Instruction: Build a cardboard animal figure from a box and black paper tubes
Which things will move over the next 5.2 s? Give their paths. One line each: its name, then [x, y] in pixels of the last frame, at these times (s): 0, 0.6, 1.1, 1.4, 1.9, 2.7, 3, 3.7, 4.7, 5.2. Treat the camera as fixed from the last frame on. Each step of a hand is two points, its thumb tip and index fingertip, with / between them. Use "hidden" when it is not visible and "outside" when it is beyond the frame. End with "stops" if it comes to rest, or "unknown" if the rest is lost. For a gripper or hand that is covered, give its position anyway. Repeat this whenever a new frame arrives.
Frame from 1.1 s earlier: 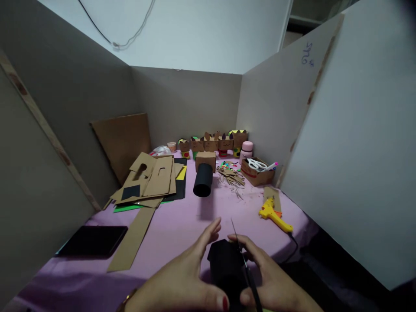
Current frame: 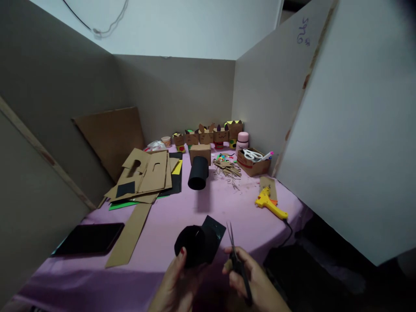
black paper tube: [195, 245] [200, 255] [202, 259] [202, 257] [201, 259] [202, 261] [203, 261] [214, 268] [208, 267] [212, 274]
black-handled scissors: [237, 262] [230, 270] [231, 266] [232, 268] [233, 268] [236, 273] [236, 271] [242, 272] stops
left hand: [184, 243]/[202, 240] [198, 264]/[217, 242] [202, 271]/[217, 242] [200, 268]/[215, 239] [197, 266]/[212, 241] [197, 269]/[207, 245] [198, 267]/[201, 240] [214, 289]/[203, 245] [202, 273]/[199, 241] [207, 287]/[207, 245]
right hand: [230, 270]/[223, 252] [222, 277]/[213, 259] [224, 278]/[216, 266] [225, 280]/[221, 274] [226, 282]/[220, 270] [239, 282]/[221, 271] [241, 284]/[223, 268] [236, 279]/[221, 261] [239, 287]/[229, 271] [241, 288]/[231, 280]

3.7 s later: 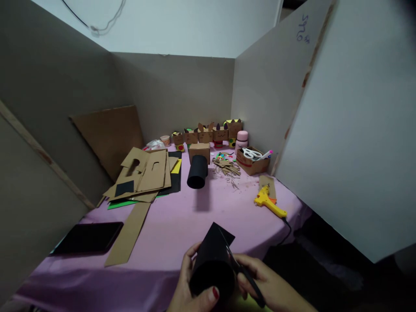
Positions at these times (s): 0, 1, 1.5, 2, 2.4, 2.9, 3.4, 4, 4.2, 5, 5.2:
black paper tube: [213, 267] [207, 265] [211, 273] [210, 263] [210, 262] [212, 260] [212, 268] [206, 258] stops
black-handled scissors: [240, 270] [242, 268] [244, 270] [243, 262] [242, 260] [240, 254] [239, 257] [241, 259] [238, 259] stops
left hand: [212, 287]/[202, 244] [201, 272]/[199, 240] [206, 286]/[206, 244] [205, 260]/[202, 230] [206, 258]/[204, 228] [208, 266]/[203, 227] [207, 281]/[205, 230] [198, 260]/[197, 228] [199, 263]/[198, 229] [196, 260]/[195, 230] [199, 264]/[197, 231]
right hand: [235, 278]/[220, 259] [237, 286]/[228, 270] [239, 286]/[230, 279] [239, 276]/[235, 275] [237, 273]/[237, 274] [239, 268]/[231, 254] [242, 272]/[231, 257] [240, 271]/[231, 248] [239, 277]/[227, 255] [235, 275]/[225, 249] [236, 273]/[227, 250]

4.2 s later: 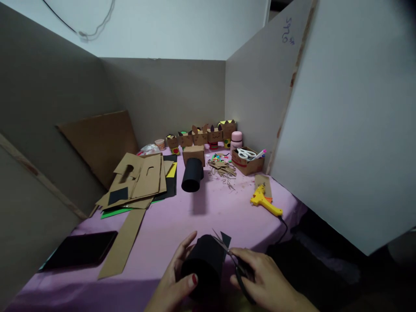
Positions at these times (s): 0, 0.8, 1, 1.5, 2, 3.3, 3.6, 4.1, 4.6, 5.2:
black paper tube: [203, 265] [199, 261] [201, 263] [198, 258] hidden [202, 260] [211, 265] [211, 274] [211, 279] [209, 278]
left hand: [193, 270]/[194, 234] [191, 267]/[191, 235] [194, 271]/[193, 236] [186, 262]/[191, 238] unknown
right hand: [237, 281]/[225, 258] [233, 278]/[222, 253] [233, 277]/[224, 253] [234, 268]/[227, 246] [229, 273]/[221, 246] [225, 273]/[227, 235] [222, 280]/[226, 235] [228, 273]/[222, 238] [239, 293]/[223, 262] [236, 285]/[230, 277]

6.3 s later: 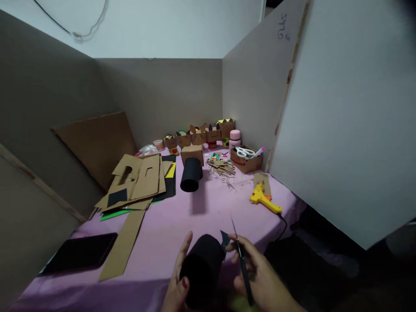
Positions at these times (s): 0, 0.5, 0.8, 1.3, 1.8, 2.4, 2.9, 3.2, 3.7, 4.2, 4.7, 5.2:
black paper tube: [202, 269] [214, 268] [214, 275] [194, 267] [202, 271] [201, 270] [202, 271] [205, 278] [205, 279] [207, 281] [208, 283] [210, 285]
black-handled scissors: [241, 259] [239, 252] [234, 264] [243, 270] [235, 265] [235, 265] [240, 266] [237, 265] [239, 267] [242, 267] stops
left hand: [182, 274]/[188, 235] [188, 265]/[195, 236] [207, 296]/[207, 232] [183, 260]/[186, 235] [191, 277]/[190, 237] [192, 275]/[190, 237] [191, 278]/[190, 237] [195, 287]/[195, 238] [196, 286]/[196, 238] [198, 293]/[199, 238] [201, 305]/[200, 237] outside/[202, 238]
right hand: [231, 283]/[226, 240] [226, 278]/[225, 233] [227, 302]/[218, 238] [241, 297]/[230, 269] [229, 292]/[222, 263] [232, 289]/[226, 270] [237, 288]/[227, 262] [240, 291]/[227, 268] [240, 290]/[232, 277] [240, 285]/[239, 281] [243, 287]/[243, 283] [248, 287]/[245, 282]

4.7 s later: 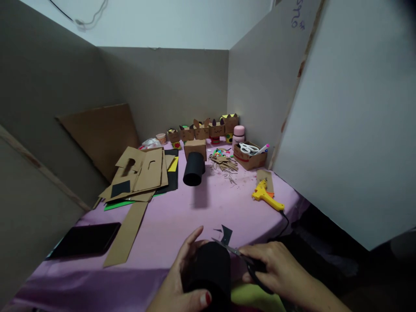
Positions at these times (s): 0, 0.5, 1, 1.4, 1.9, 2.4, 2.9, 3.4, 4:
black paper tube: [209, 275] [212, 276] [213, 277] [211, 276] [192, 248] [195, 248] [195, 248] [194, 248] [208, 251]
black-handled scissors: [244, 260] [245, 259] [247, 260] [245, 258] [238, 257] [231, 254] [230, 253] [230, 255] [234, 245]
left hand: [203, 295]/[202, 230] [207, 305]/[204, 231] [210, 306]/[205, 232] [210, 302]/[205, 231] [180, 240]/[181, 223] [183, 242]/[183, 221] [180, 243]/[184, 225] [180, 244]/[177, 228] [199, 248]/[192, 228]
right hand: [243, 280]/[244, 276] [249, 280]/[246, 276] [251, 274]/[248, 277] [248, 279]/[248, 276] [233, 274]/[226, 254] [225, 270]/[220, 251] [224, 268]/[220, 251] [226, 275]/[220, 245] [216, 266]/[226, 226]

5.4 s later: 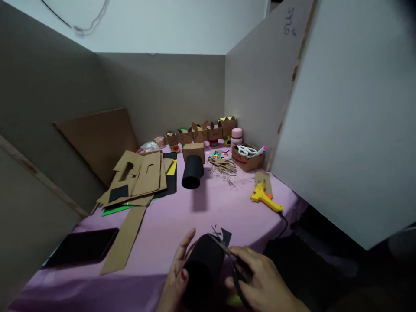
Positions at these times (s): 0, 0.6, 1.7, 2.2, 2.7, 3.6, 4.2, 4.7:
black paper tube: [203, 268] [204, 268] [208, 272] [207, 273] [209, 276] stops
left hand: [184, 265]/[192, 231] [184, 264]/[192, 232] [189, 279]/[199, 232] [188, 281]/[200, 232] [194, 282]/[202, 234] [195, 288]/[205, 237] [199, 293]/[207, 237] [195, 286]/[203, 233]
right hand: [231, 283]/[223, 257] [232, 279]/[225, 262] [236, 279]/[227, 258] [237, 282]/[232, 271] [238, 286]/[228, 262] [239, 287]/[241, 278] [239, 286]/[238, 275] [237, 286]/[232, 272]

